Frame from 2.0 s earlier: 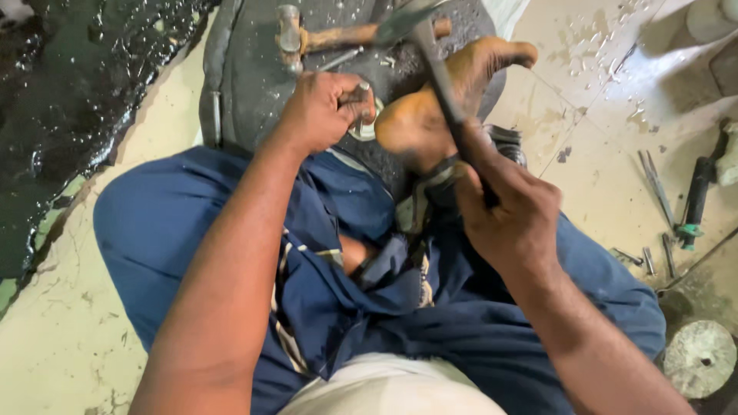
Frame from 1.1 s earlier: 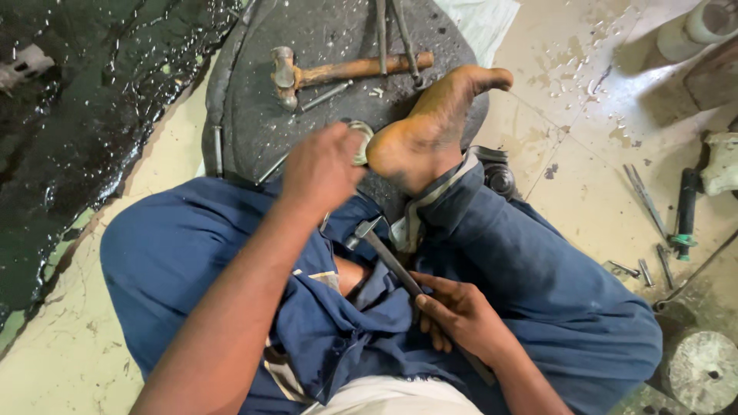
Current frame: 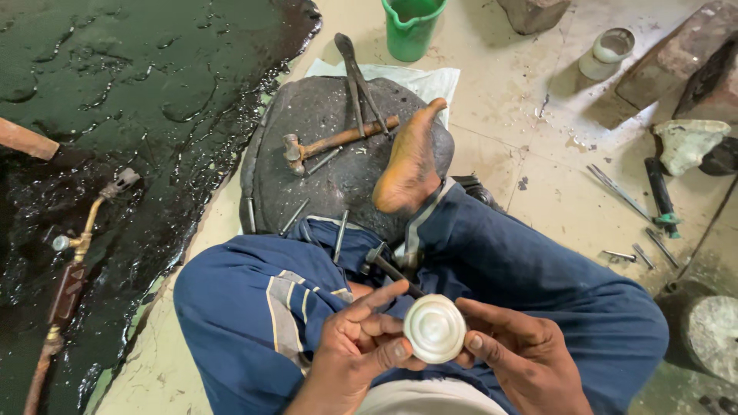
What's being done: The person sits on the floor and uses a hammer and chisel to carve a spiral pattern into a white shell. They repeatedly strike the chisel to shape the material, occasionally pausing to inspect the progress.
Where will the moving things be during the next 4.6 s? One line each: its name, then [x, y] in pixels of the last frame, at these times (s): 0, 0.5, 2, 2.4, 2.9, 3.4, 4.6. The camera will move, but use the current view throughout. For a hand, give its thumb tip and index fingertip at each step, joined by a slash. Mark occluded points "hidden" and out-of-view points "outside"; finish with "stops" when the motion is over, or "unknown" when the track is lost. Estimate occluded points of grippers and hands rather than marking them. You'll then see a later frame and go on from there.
round white ridged disc: [435, 329] [431, 341] [424, 369] [417, 347] [427, 369] [430, 375] [419, 346]
left hand: [406, 346]/[409, 294] [403, 355]/[412, 314] [403, 375]/[418, 358] [396, 345]/[409, 332] [418, 371]/[425, 359] [426, 379]/[418, 370] [401, 342]/[414, 343]
right hand: [478, 336]/[463, 305] [474, 351]/[459, 326] [450, 361]/[432, 363] [452, 334]/[435, 336] [445, 344]/[431, 352] [438, 363]/[430, 360] [423, 378]/[418, 321]

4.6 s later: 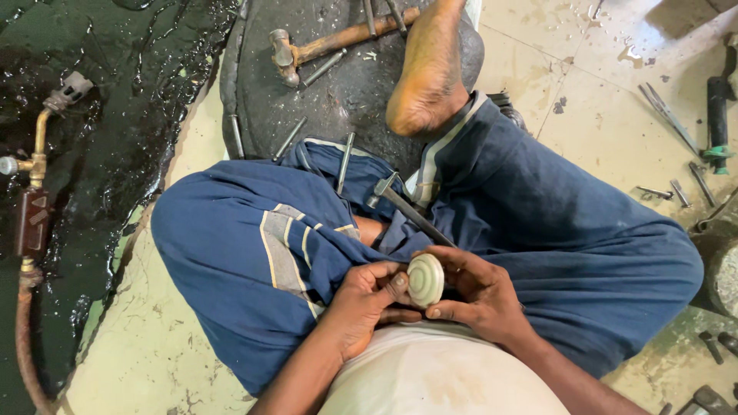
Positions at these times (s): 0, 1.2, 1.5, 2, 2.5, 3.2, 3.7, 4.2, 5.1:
round white ridged disc: [424, 280] [427, 273] [429, 273] [428, 274] [428, 277] [428, 281] [425, 274] [420, 271] [410, 157]
left hand: [405, 275]/[418, 276] [413, 290]/[417, 269] [408, 284]/[416, 269] [403, 277]/[415, 268] [402, 275]/[416, 266] [412, 285]/[419, 277] [410, 275]/[416, 269] [402, 263]/[417, 256] [323, 119]/[327, 117]
right hand: [428, 312]/[424, 255] [458, 272]/[443, 262] [461, 270]/[446, 259] [463, 267]/[448, 254] [462, 269]/[448, 257] [456, 274]/[446, 273] [454, 265]/[441, 265] [452, 261]/[433, 250] [447, 187]/[443, 175]

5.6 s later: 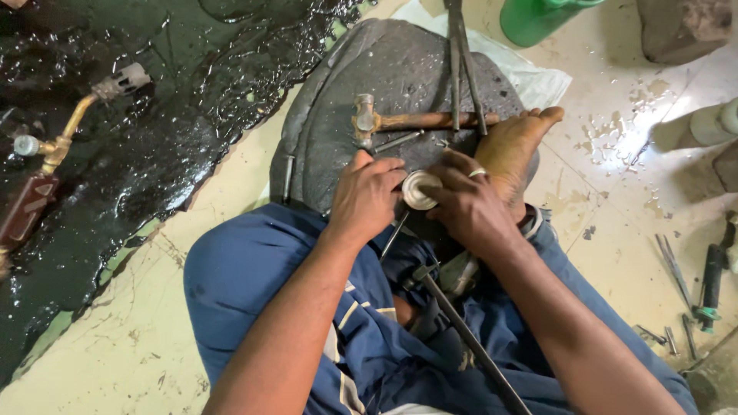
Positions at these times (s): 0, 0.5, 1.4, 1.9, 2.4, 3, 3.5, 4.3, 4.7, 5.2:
dark metal cross-peen hammer: [470, 339] [470, 339] [470, 339] [470, 339] [470, 339] [473, 349] [500, 345] [482, 347] [470, 347] [497, 342]
round white ridged disc: [421, 190] [422, 191] [424, 190] [428, 206] stops
thin steel chisel: [344, 199] [344, 199] [344, 199] [344, 199] [365, 179] [387, 157] [287, 110] hidden hidden [232, 189]
thick steel punch: [287, 179] [287, 179] [287, 179] [287, 179] [287, 179] [287, 179] [287, 179] [278, 172] [277, 139] [395, 160]
left hand: [400, 195]/[405, 173] [397, 186]/[409, 173] [406, 198]/[405, 174] [324, 152]/[320, 122] [340, 157]/[338, 157] [393, 157]/[392, 145] [276, 110]/[266, 94] [285, 159]/[266, 160] [272, 112]/[272, 122] [396, 163]/[397, 150]
right hand: [437, 215]/[426, 187] [423, 215]/[428, 171] [425, 204]/[430, 157] [479, 301]/[486, 283] [459, 293]/[466, 277] [440, 332]/[438, 304] [482, 345]/[484, 315] [471, 345]/[467, 316] [463, 347]/[458, 321] [479, 337]/[479, 300]

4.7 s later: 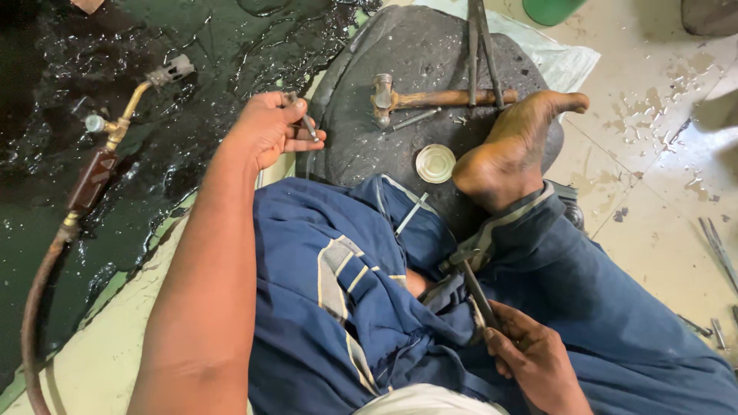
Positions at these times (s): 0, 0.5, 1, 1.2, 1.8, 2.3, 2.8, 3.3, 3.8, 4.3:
dark metal cross-peen hammer: [490, 317] [511, 303] [527, 252] [519, 234] [521, 207] [513, 204] [515, 199] [518, 193] [521, 193] [512, 190]
thick steel punch: [306, 120] [416, 135] [440, 148] [446, 154] stops
left hand: [303, 101]/[303, 110] [420, 145]/[421, 132] [441, 153]/[441, 145] [442, 157]/[446, 149] [441, 160]/[450, 155] [442, 160]/[449, 158] stops
right hand: [489, 334]/[485, 309] [505, 321]/[505, 285] [517, 280]/[531, 242] [509, 258]/[521, 223] [510, 240]/[519, 216] [507, 234]/[514, 208] [514, 228]/[521, 199] [511, 227]/[518, 197] stops

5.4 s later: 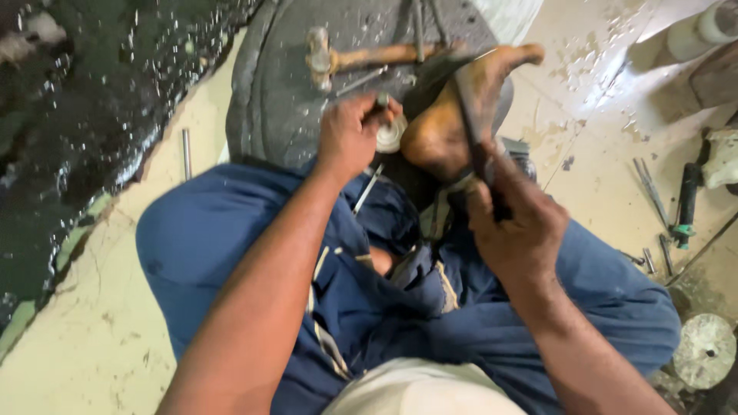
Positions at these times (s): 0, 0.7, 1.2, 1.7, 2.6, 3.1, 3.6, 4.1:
dark metal cross-peen hammer: [479, 144] [491, 171] [480, 175] [456, 180] [446, 169] [463, 155] [465, 149] [469, 145]
thick steel punch: [382, 104] [394, 112] [393, 119] [388, 120] stops
left hand: [394, 110]/[394, 107] [379, 117]/[397, 105] [384, 121]/[397, 110] [379, 123]/[391, 114] stops
right hand: [471, 182]/[493, 140] [481, 194]/[498, 155] [464, 198]/[475, 174] [449, 199]/[456, 171] [457, 187]/[463, 161] [457, 185]/[464, 150] [455, 180]/[457, 146] [460, 176]/[464, 140]

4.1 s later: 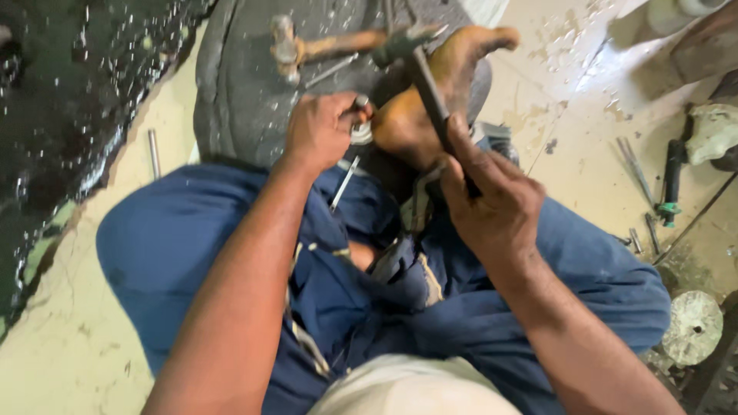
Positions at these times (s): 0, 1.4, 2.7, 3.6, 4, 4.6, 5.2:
dark metal cross-peen hammer: [445, 129] [423, 154] [430, 141] [438, 130] [429, 137] [440, 128] [459, 118]
left hand: [358, 113]/[366, 107] [363, 113]/[378, 102] [375, 105]/[378, 99] [380, 112]/[384, 101] [381, 113]/[383, 103] [377, 116]/[380, 107] [373, 117]/[376, 109]
right hand: [437, 162]/[439, 124] [435, 177]/[423, 139] [450, 166]/[432, 130] [449, 156]/[437, 117] [445, 160]/[432, 122] [456, 148]/[446, 112] [454, 154]/[448, 114]

